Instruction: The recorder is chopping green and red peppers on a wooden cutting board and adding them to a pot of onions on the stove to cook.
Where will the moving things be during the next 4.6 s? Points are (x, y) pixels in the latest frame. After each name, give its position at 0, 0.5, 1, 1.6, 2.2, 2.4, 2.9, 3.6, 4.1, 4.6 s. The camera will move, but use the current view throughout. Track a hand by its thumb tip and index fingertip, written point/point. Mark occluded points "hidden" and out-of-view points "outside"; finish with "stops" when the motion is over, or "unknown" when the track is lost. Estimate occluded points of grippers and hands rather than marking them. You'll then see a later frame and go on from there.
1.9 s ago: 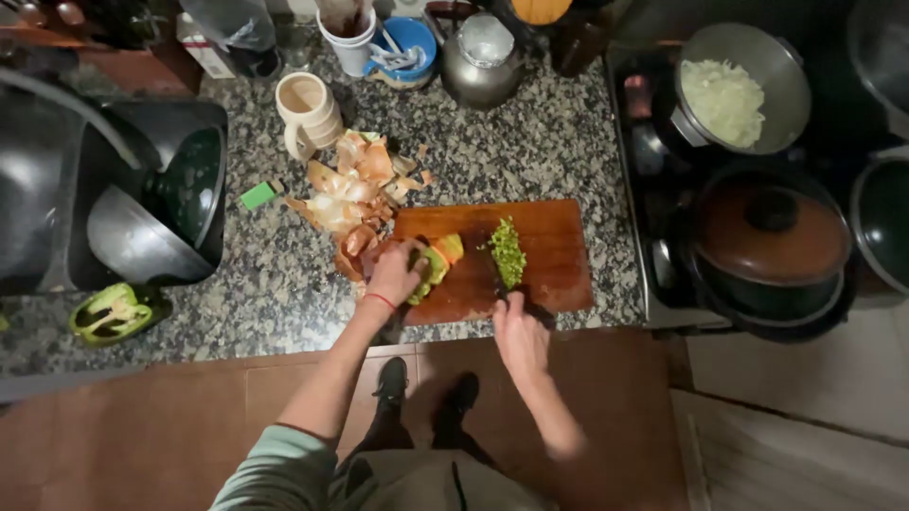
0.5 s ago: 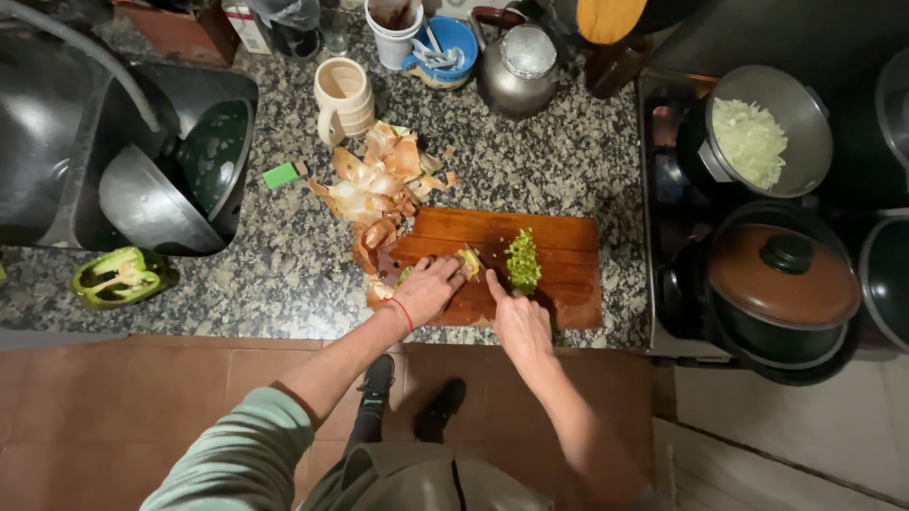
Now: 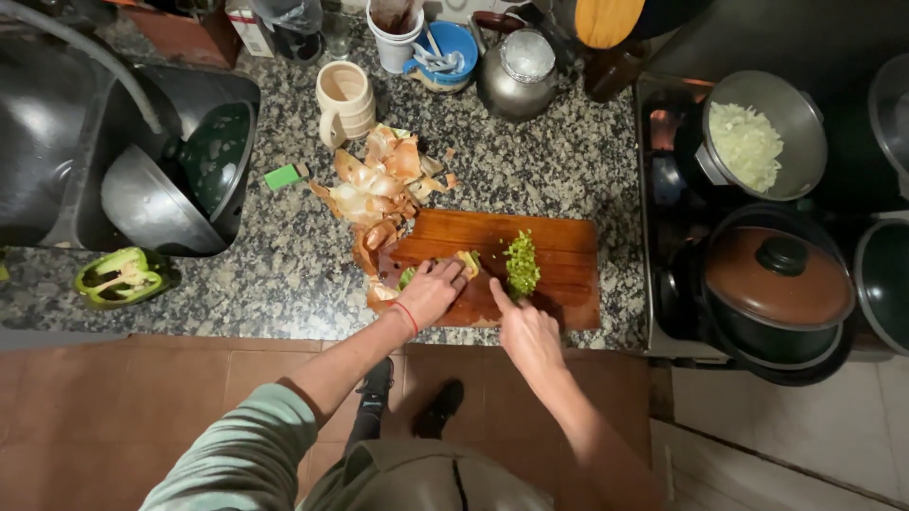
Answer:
kitchen knife: (491, 277) (493, 298) (483, 273) (492, 295) (483, 291) (489, 305) (473, 278) (468, 277) (474, 291) (469, 290)
left hand: (450, 293)/(465, 272) (456, 284)/(460, 273) (467, 287)/(456, 283) (463, 285)/(459, 280) (462, 286)/(454, 281) (459, 288)/(453, 280) (457, 288)/(453, 282) (449, 293)/(449, 284) stops
right hand: (513, 325)/(497, 280) (529, 349)/(509, 305) (502, 316)/(487, 275) (521, 343)/(505, 304) (506, 337)/(491, 294) (522, 355)/(502, 313) (489, 318)/(479, 277) (487, 319)/(473, 278) (496, 342)/(482, 299) (490, 341)/(477, 297)

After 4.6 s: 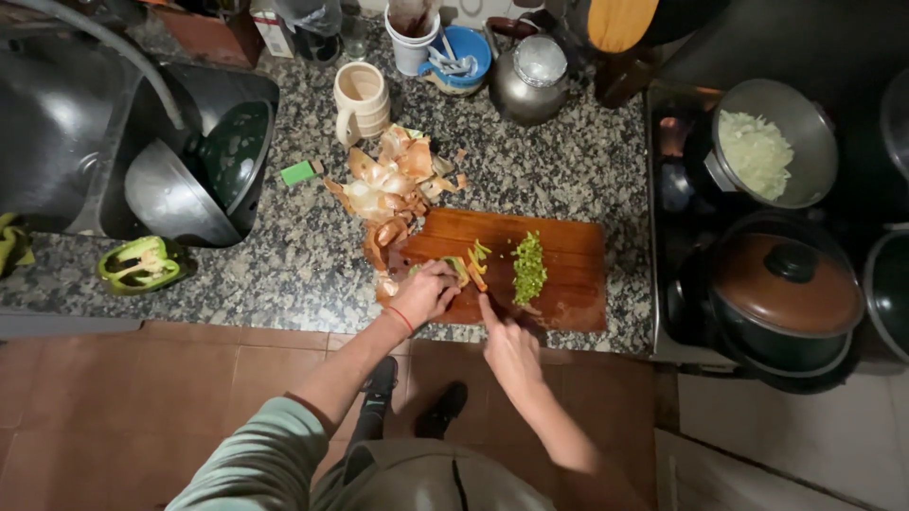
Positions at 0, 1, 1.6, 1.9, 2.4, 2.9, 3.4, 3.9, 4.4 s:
kitchen knife: (479, 288) (484, 307) (465, 284) (482, 306) (461, 279) (466, 285) (474, 287) (474, 295) (468, 284)
right hand: (498, 340)/(487, 295) (515, 358)/(498, 315) (483, 330)/(471, 282) (507, 356)/(495, 315) (474, 329)/(466, 277) (486, 334)/(473, 289) (495, 334)/(480, 292) (500, 354)/(486, 305) (489, 329)/(475, 286)

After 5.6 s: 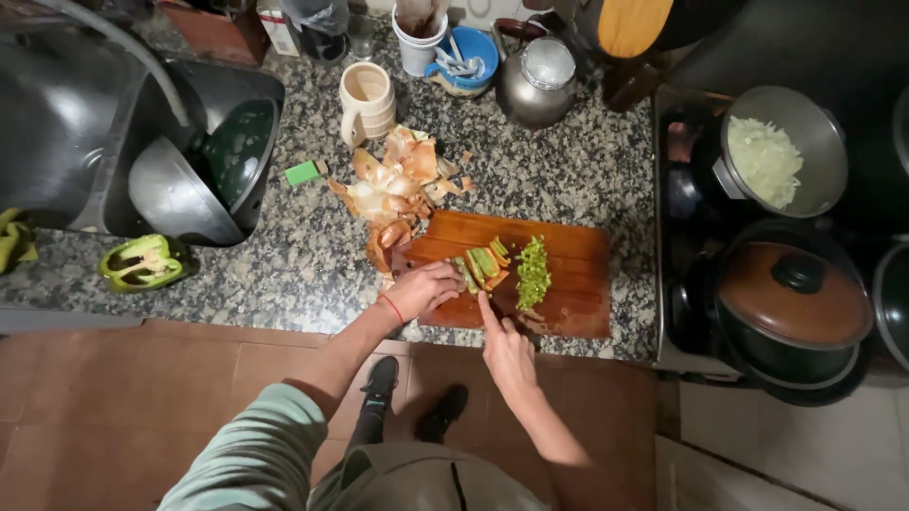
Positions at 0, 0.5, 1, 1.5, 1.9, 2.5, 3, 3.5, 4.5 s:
kitchen knife: (479, 290) (477, 289) (474, 289) (479, 303) (464, 281) (472, 296) (458, 278) (464, 289) (458, 287)
right hand: (496, 338)/(484, 292) (491, 340)/(482, 293) (487, 335)/(479, 292) (497, 358)/(490, 314) (479, 328)/(470, 284) (489, 345)/(480, 300) (469, 326)/(464, 276) (480, 336)/(468, 292) (477, 335)/(465, 289)

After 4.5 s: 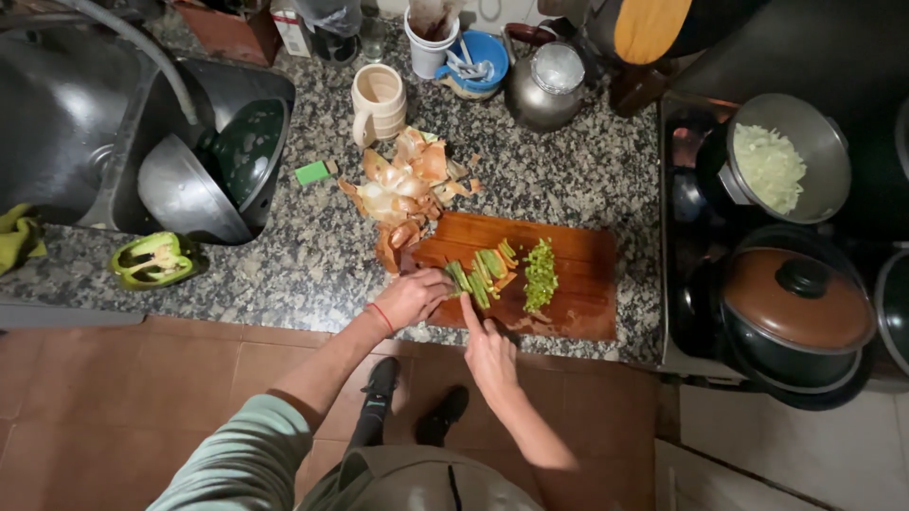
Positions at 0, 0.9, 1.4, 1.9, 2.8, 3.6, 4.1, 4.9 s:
kitchen knife: (462, 290) (453, 289) (462, 303) (451, 291) (448, 289) (503, 296) (493, 295) (479, 276)
green and orange pepper piece: (473, 277) (471, 276) (472, 277) (473, 275) (476, 274) (491, 264) (501, 263) (505, 263)
left hand: (442, 299)/(451, 292) (438, 299)/(435, 297) (429, 300)/(434, 295) (428, 301)/(434, 294) (428, 299)/(436, 292) (440, 297)/(464, 268) (452, 285)/(449, 257) (447, 295)/(443, 266)
right hand: (480, 338)/(469, 292) (475, 338)/(461, 290) (481, 348)/(470, 308) (468, 338)/(459, 295) (465, 334)/(455, 292) (515, 348)/(517, 315) (504, 338)/(503, 304) (485, 323)/(486, 285)

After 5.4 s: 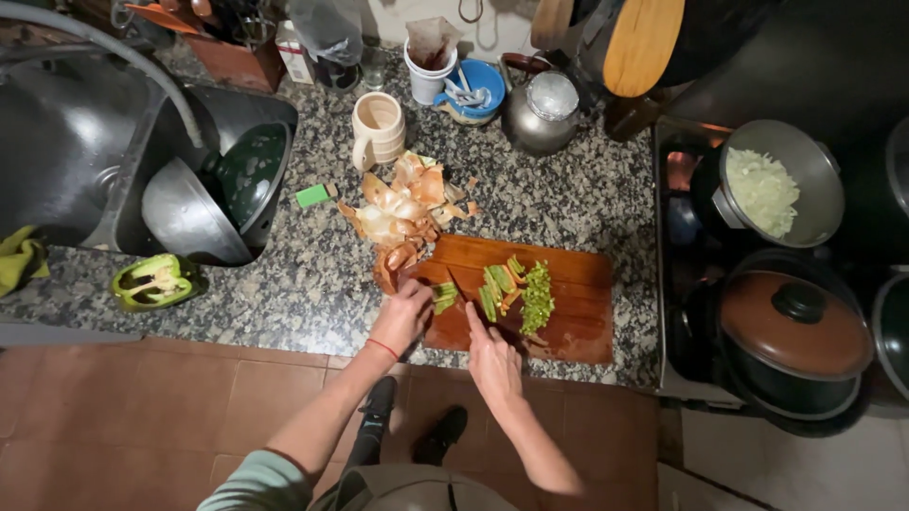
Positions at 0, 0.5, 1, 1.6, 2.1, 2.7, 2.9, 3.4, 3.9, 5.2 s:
left hand: (431, 307)/(430, 296) (446, 308)/(440, 297) (447, 306)/(442, 299) (448, 306)/(441, 300) (448, 306)/(443, 299) (447, 316)/(443, 302) stops
right hand: (474, 338)/(473, 302) (477, 347)/(472, 307) (478, 357)/(473, 311) (480, 347)/(470, 305) (480, 364)/(471, 315) (477, 353)/(469, 307) (478, 352)/(469, 307) (482, 366)/(473, 317) (477, 354)/(472, 312) (475, 353)/(464, 310)

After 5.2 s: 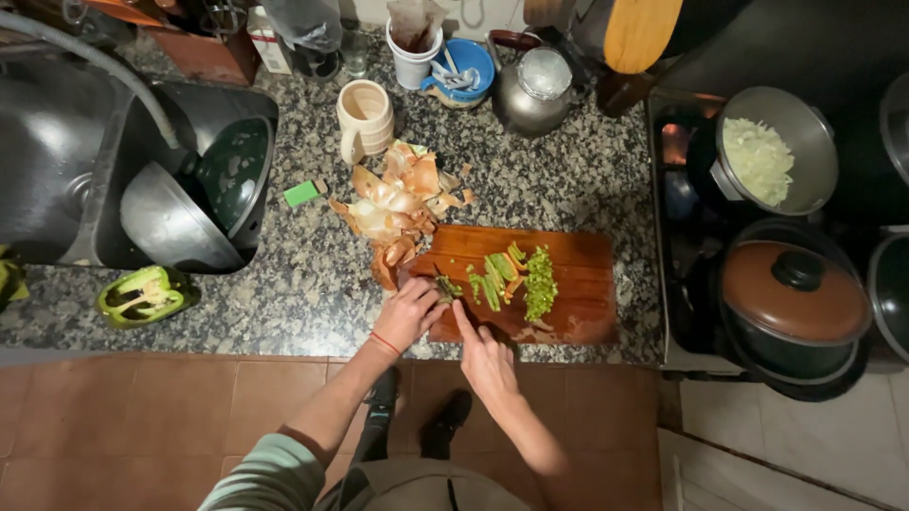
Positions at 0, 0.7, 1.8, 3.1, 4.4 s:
kitchen knife: (452, 295) (461, 307) (466, 297) (464, 316) (516, 308)
small bunch of green pepper strips: (445, 288) (445, 289) (441, 286) (448, 285) (478, 283)
left hand: (441, 307)/(435, 299) (442, 308)/(433, 298) (442, 300)/(437, 292) (441, 293)/(437, 285) (471, 294)/(466, 271)
right hand: (472, 344)/(459, 301) (480, 355)/(471, 313) (485, 345)/(474, 300) (485, 372)/(476, 325) (524, 357)/(525, 314)

